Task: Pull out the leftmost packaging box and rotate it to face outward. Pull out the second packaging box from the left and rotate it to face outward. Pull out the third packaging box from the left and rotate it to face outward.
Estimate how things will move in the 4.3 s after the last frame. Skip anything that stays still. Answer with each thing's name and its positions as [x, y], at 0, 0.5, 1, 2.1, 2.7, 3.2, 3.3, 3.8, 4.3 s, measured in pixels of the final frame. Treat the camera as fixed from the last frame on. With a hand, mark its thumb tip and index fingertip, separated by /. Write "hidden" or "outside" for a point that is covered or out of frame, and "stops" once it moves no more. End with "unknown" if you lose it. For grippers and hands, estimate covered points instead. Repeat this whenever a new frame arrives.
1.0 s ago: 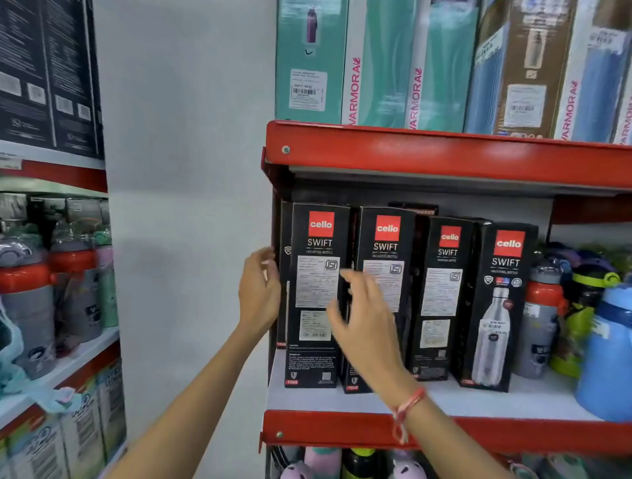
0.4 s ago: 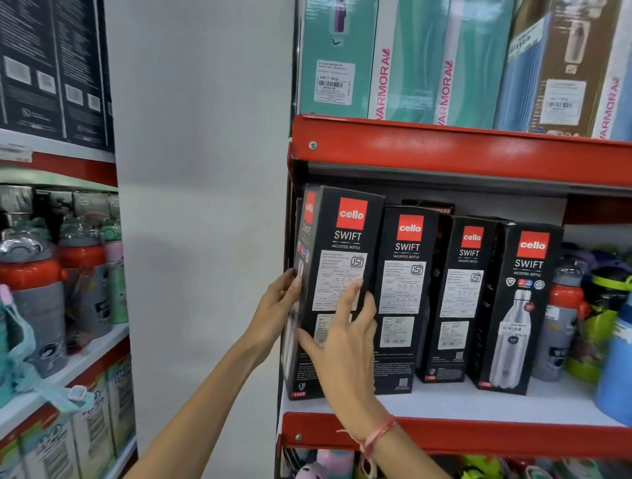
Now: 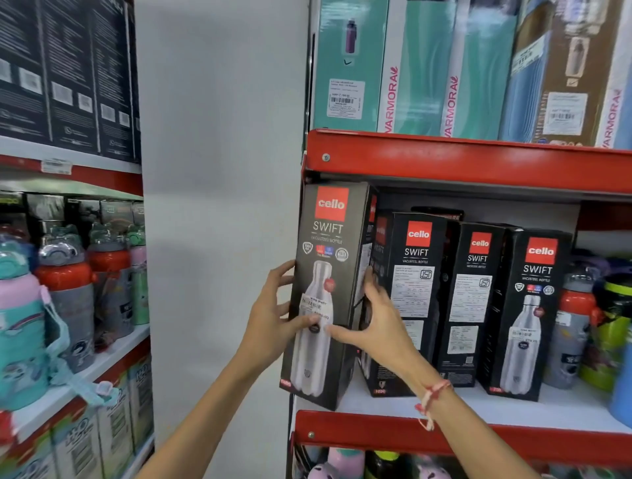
black Cello Swift bottle box: [410, 296] [410, 296] [410, 297] [426, 304] [405, 301] stops
smaller black Cello Swift bottle box: [468, 303] [468, 303] [468, 303] [468, 303] [468, 303] [469, 301] [468, 301] [498, 304] [469, 309]
left hand: [316, 318]/[298, 265] [323, 325]/[308, 275] [328, 321]/[307, 280] [438, 332]/[395, 280] [407, 324]/[369, 284] [401, 327]/[378, 287] [409, 325]/[391, 285] [486, 338]/[441, 297] [493, 335]/[454, 292]
right hand: [322, 326]/[358, 265] [338, 327]/[373, 268] [375, 305]/[430, 272] [439, 322]/[454, 252] [415, 309]/[440, 250] [448, 306]/[502, 281] [444, 310]/[499, 277] [497, 319]/[562, 262] [500, 321]/[509, 260]

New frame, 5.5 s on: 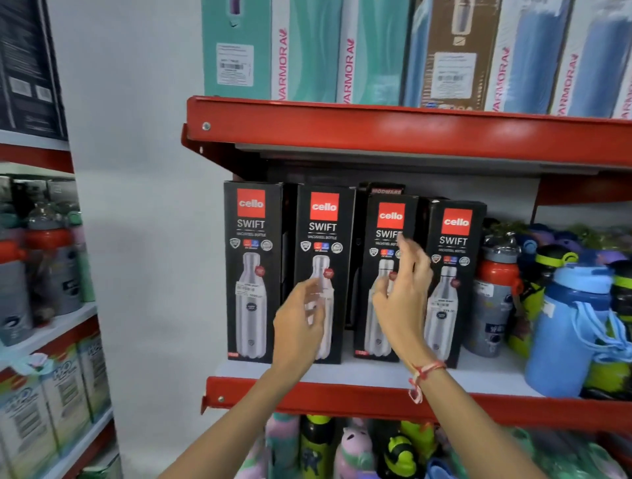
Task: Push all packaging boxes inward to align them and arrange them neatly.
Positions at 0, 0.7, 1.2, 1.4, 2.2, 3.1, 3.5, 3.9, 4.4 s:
smaller black Cello Swift bottle box: [385, 277] [386, 277] [386, 277] [386, 277] [386, 277] [377, 276] [403, 298] [400, 289] [394, 290]
left hand: [320, 299]/[318, 277] [201, 314]/[216, 287] [197, 327]/[212, 300] [262, 321]/[273, 299] [287, 335]/[292, 322] [379, 310]/[353, 304] [386, 347]/[371, 336] [390, 344]/[370, 329] [459, 315]/[420, 306]
right hand: [387, 277]/[398, 234] [250, 315]/[279, 287] [261, 330]/[282, 295] [320, 310]/[330, 291] [344, 338]/[355, 309] [397, 313]/[402, 298] [431, 352]/[430, 324] [442, 353]/[430, 324] [469, 319]/[471, 305]

